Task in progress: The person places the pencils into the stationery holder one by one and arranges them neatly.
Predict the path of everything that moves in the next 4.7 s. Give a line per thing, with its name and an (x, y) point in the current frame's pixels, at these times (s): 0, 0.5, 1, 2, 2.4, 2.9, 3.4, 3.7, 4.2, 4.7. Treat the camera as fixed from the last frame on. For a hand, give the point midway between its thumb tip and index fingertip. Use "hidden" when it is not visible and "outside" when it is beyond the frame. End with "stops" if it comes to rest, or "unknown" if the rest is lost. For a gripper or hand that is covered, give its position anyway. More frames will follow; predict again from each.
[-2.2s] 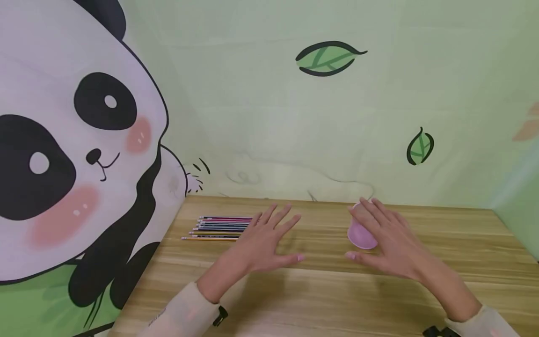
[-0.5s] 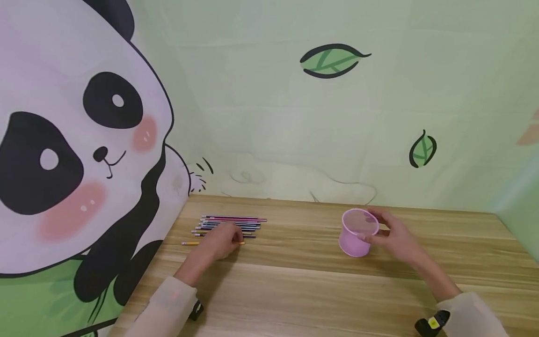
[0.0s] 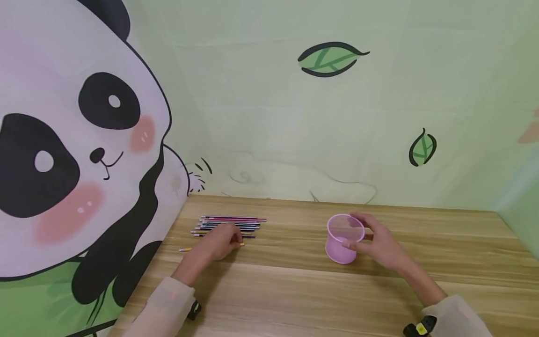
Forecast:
yellow pencil: (211, 247) (217, 250) (239, 249) (322, 202) (335, 207) (335, 225) (337, 224) (337, 223) (341, 222) (341, 222)
left hand: (240, 239) (244, 236) (261, 227) (310, 179) (323, 184) (327, 199) (330, 198) (329, 198) (322, 202) (302, 209)

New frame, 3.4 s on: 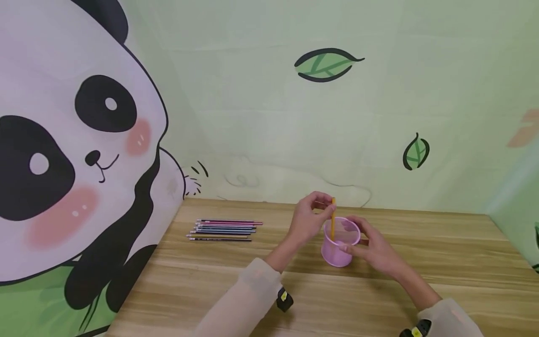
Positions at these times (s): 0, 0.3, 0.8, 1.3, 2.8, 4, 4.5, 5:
black pencil: (220, 240) (220, 240) (220, 240) (220, 240) (220, 240) (220, 248) (223, 251) (251, 249)
left hand: (326, 201) (325, 201) (318, 205) (298, 212) (247, 237) (247, 241) (249, 234) (268, 223)

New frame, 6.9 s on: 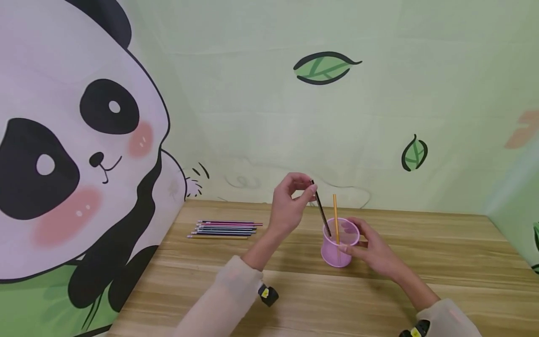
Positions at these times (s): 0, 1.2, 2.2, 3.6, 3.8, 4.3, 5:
black pencil: (322, 211) (332, 225) stops
gold pencil: (217, 238) (217, 238) (217, 238) (216, 237) (216, 238) (214, 244) (214, 248)
left hand: (308, 183) (323, 198) (304, 211) (244, 234) stops

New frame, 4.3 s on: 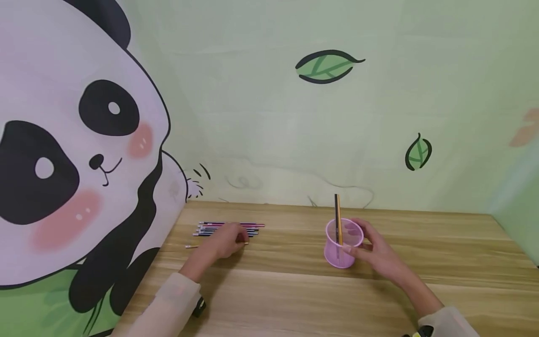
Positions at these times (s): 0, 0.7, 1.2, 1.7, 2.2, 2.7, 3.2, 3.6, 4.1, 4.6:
gold pencil: (216, 245) (216, 250) (216, 251) (218, 254) (229, 248) (266, 229) (307, 211) (323, 202) (331, 217) (334, 225)
left hand: (245, 238) (245, 238) (245, 237) (245, 237) (249, 232) (277, 206) (302, 183) (311, 174) (322, 190) (325, 197)

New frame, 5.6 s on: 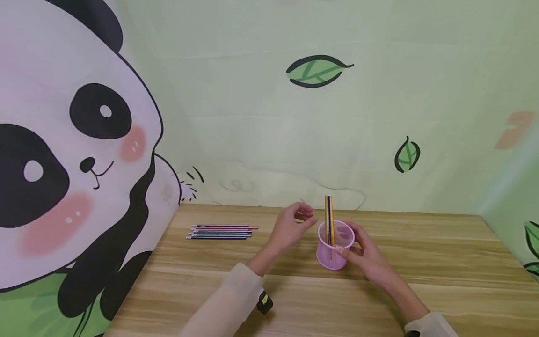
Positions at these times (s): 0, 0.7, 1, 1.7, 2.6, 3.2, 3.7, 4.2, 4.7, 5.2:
dark striped pencil: (216, 238) (216, 238) (216, 238) (216, 239) (214, 249) (224, 250) (255, 247) (283, 240) (307, 220) (318, 210)
left hand: (308, 211) (265, 221) (245, 228) (242, 234) (241, 240) (248, 232) (272, 225) (288, 212) (299, 192) (305, 183)

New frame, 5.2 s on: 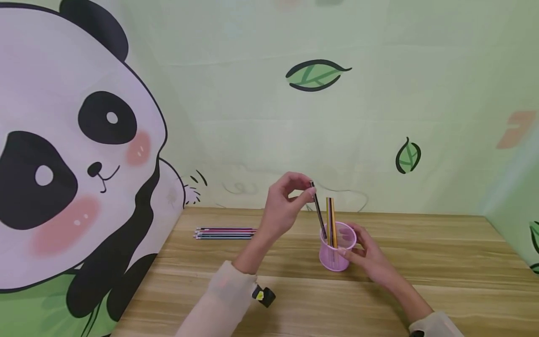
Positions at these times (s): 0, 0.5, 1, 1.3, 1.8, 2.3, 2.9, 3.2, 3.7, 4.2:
dark striped pencil: (319, 212) (323, 221) (325, 227) stops
left hand: (306, 185) (313, 192) (316, 199) (318, 202) (317, 203) (315, 211) (290, 218) (269, 219) (249, 227) (247, 234)

